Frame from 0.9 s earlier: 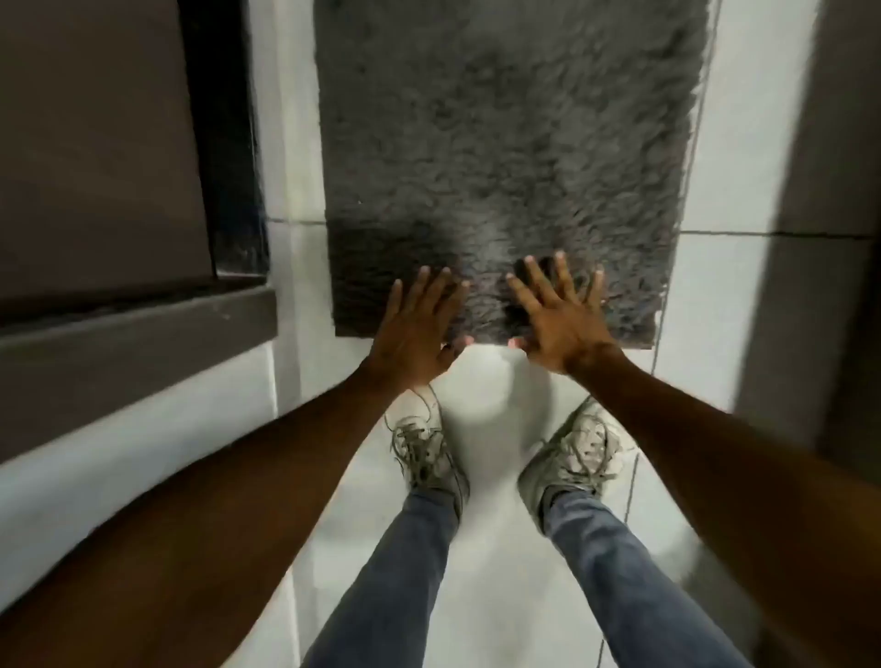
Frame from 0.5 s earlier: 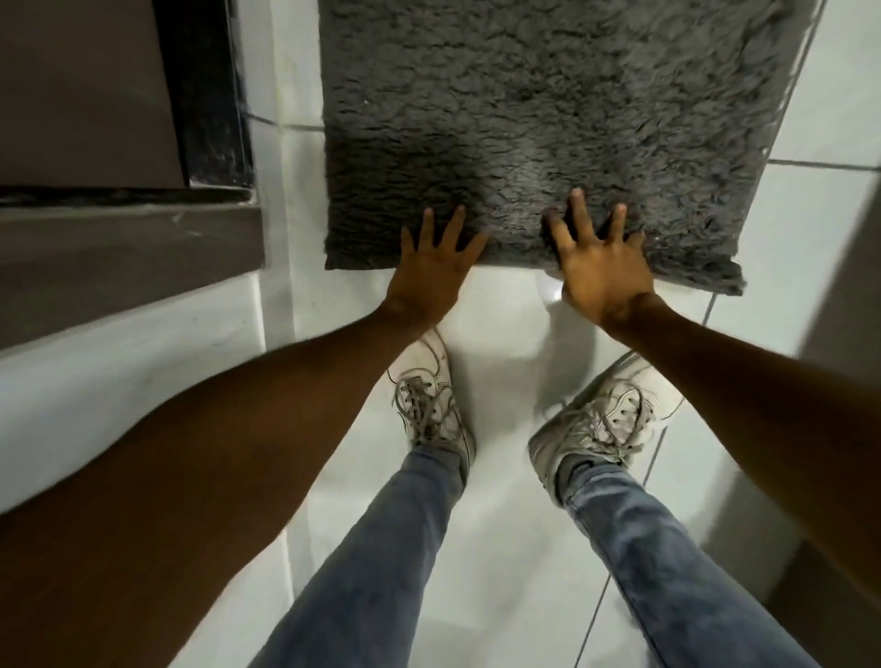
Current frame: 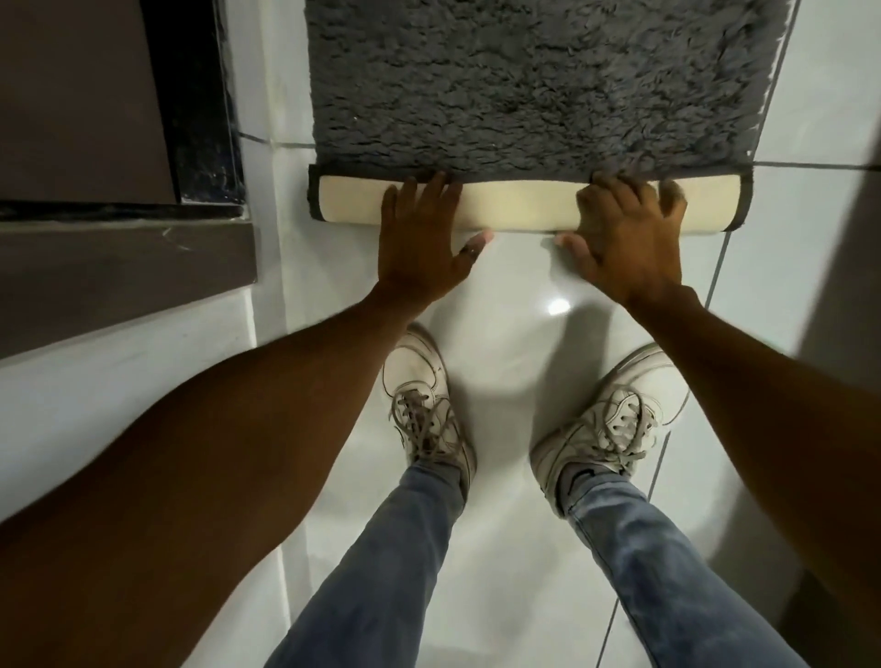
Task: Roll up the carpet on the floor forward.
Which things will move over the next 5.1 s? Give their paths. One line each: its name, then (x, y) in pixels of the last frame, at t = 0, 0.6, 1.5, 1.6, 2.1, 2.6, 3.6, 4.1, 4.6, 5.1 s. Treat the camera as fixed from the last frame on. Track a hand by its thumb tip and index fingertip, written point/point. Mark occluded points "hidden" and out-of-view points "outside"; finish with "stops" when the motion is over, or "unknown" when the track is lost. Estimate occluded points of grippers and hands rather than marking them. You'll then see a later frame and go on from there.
gray shaggy carpet with cream backing: (534, 121) (546, 126) (546, 152) (553, 146) (559, 112) (567, 120) (575, 118) (575, 144) (574, 144) (570, 130)
left hand: (474, 229)/(452, 185) (463, 228)/(450, 201) (475, 238)/(480, 200) (479, 232)/(488, 198) (525, 211)/(502, 161) (525, 237)/(506, 187) (529, 229)/(527, 152) (531, 258)/(522, 203) (524, 270)/(512, 193) (515, 231)/(519, 139)
right hand: (571, 230)/(591, 202) (596, 239)/(627, 223) (577, 237)/(584, 212) (578, 233)/(591, 217) (560, 236)/(590, 175) (575, 252)/(592, 222) (572, 244)/(591, 166) (575, 269)/(579, 212) (568, 272)/(598, 171) (603, 256)/(590, 182)

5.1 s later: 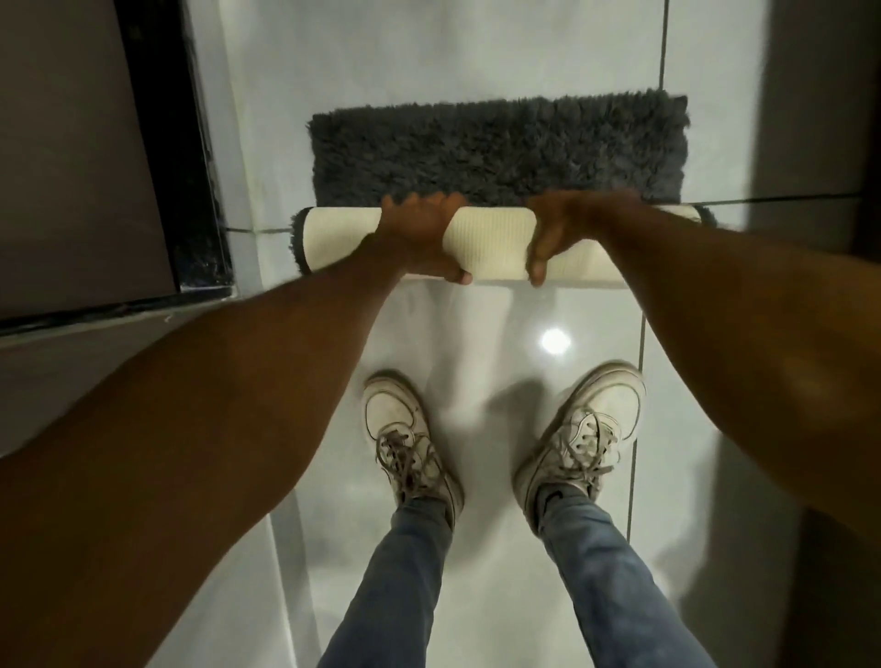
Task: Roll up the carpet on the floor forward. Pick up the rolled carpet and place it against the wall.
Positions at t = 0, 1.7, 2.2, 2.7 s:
gray shaggy carpet with cream backing: (498, 196) outside hidden hidden
left hand: (463, 281)/(458, 207) (412, 104)/outside unknown
right hand: (532, 296)/(523, 234) outside unknown

